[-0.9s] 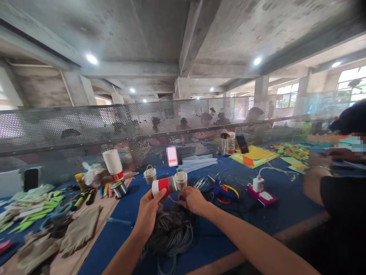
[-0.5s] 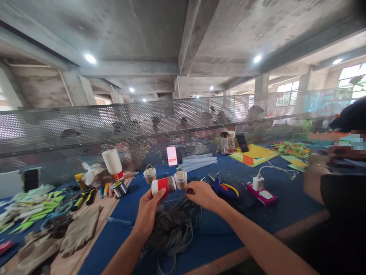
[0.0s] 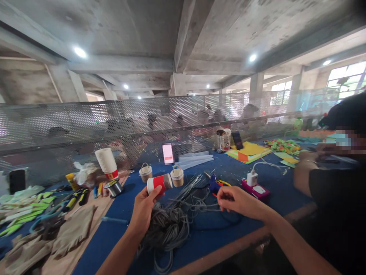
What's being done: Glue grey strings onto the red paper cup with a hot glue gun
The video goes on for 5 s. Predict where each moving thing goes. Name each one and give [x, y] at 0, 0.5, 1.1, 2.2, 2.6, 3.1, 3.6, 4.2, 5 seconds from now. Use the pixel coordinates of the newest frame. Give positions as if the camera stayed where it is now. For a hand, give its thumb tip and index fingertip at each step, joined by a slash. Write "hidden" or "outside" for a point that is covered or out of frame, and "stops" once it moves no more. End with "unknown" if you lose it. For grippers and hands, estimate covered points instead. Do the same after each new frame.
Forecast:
blue hot glue gun: [214, 185] [214, 185] [216, 180] [207, 170] [186, 174] [183, 187] stops
left hand: [162, 186]/[162, 180] [165, 187]/[165, 182] [165, 188]/[166, 184] [166, 188]/[167, 185] [163, 187]/[164, 184] [161, 187]/[161, 185] stops
right hand: [220, 203]/[221, 205] [224, 195]/[222, 193] [221, 185]/[220, 182] [207, 180]/[208, 168] [181, 181]/[179, 184] [180, 195]/[182, 197] stops

